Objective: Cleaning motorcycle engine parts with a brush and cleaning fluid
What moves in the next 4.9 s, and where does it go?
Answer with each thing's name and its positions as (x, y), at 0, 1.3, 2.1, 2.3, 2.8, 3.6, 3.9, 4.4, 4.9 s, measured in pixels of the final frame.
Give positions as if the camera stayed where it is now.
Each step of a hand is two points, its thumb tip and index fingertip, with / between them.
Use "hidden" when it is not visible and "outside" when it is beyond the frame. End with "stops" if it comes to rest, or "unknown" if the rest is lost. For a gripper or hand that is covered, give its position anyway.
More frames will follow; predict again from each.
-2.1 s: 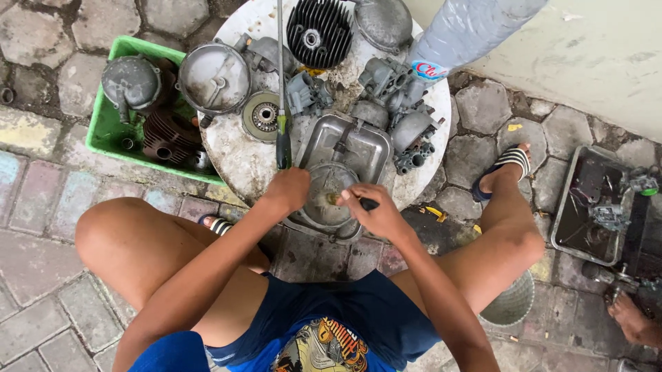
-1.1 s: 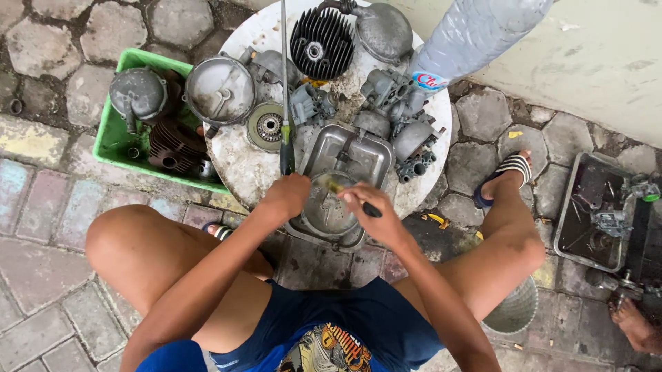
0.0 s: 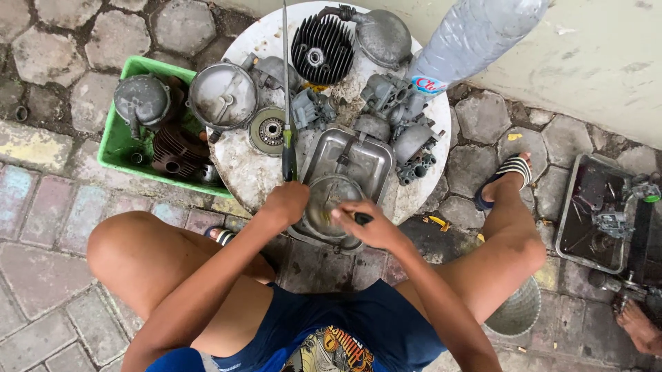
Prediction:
left hand: (298, 206)/(296, 210) (307, 206)/(296, 201) (297, 211)/(295, 214) (296, 212)/(295, 215) (300, 218)/(295, 221) (298, 218)/(294, 217) (302, 222)/(294, 221) (304, 212)/(297, 215) (304, 214)/(297, 215)
right hand: (339, 213)/(337, 225) (328, 212)/(325, 209) (339, 207)/(333, 197) (328, 214)/(325, 213) (336, 207)/(329, 196) (334, 208)/(327, 202) (335, 208)/(326, 201) (329, 209)/(322, 202) (334, 206)/(327, 195)

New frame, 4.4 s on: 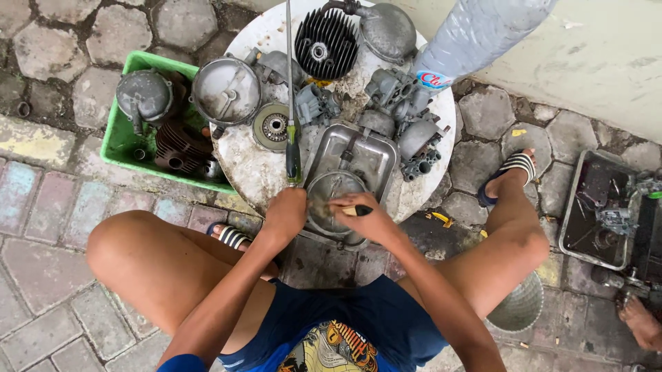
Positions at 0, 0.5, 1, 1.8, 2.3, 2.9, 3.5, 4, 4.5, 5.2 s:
wooden brush with black-tipped handle: (345, 211) (355, 204) (369, 203) (363, 220) (361, 209) (359, 216) (368, 205) (373, 205) (373, 202) (403, 185)
left hand: (309, 209)/(301, 211) (309, 211)/(302, 211) (312, 209)/(302, 208) (326, 240)/(329, 209) (327, 232)/(335, 219) (330, 227)/(334, 226) (325, 231)/(333, 224) (326, 238)/(340, 227) (330, 235)/(338, 230) (333, 239)/(343, 232)
right hand: (335, 205)/(327, 198) (339, 203)/(332, 191) (353, 215)/(351, 211) (353, 220)/(348, 214) (351, 207)/(347, 195) (346, 224)/(356, 222) (355, 205)/(351, 195) (357, 212)/(361, 210) (358, 206)/(366, 221) (390, 175)/(381, 173)

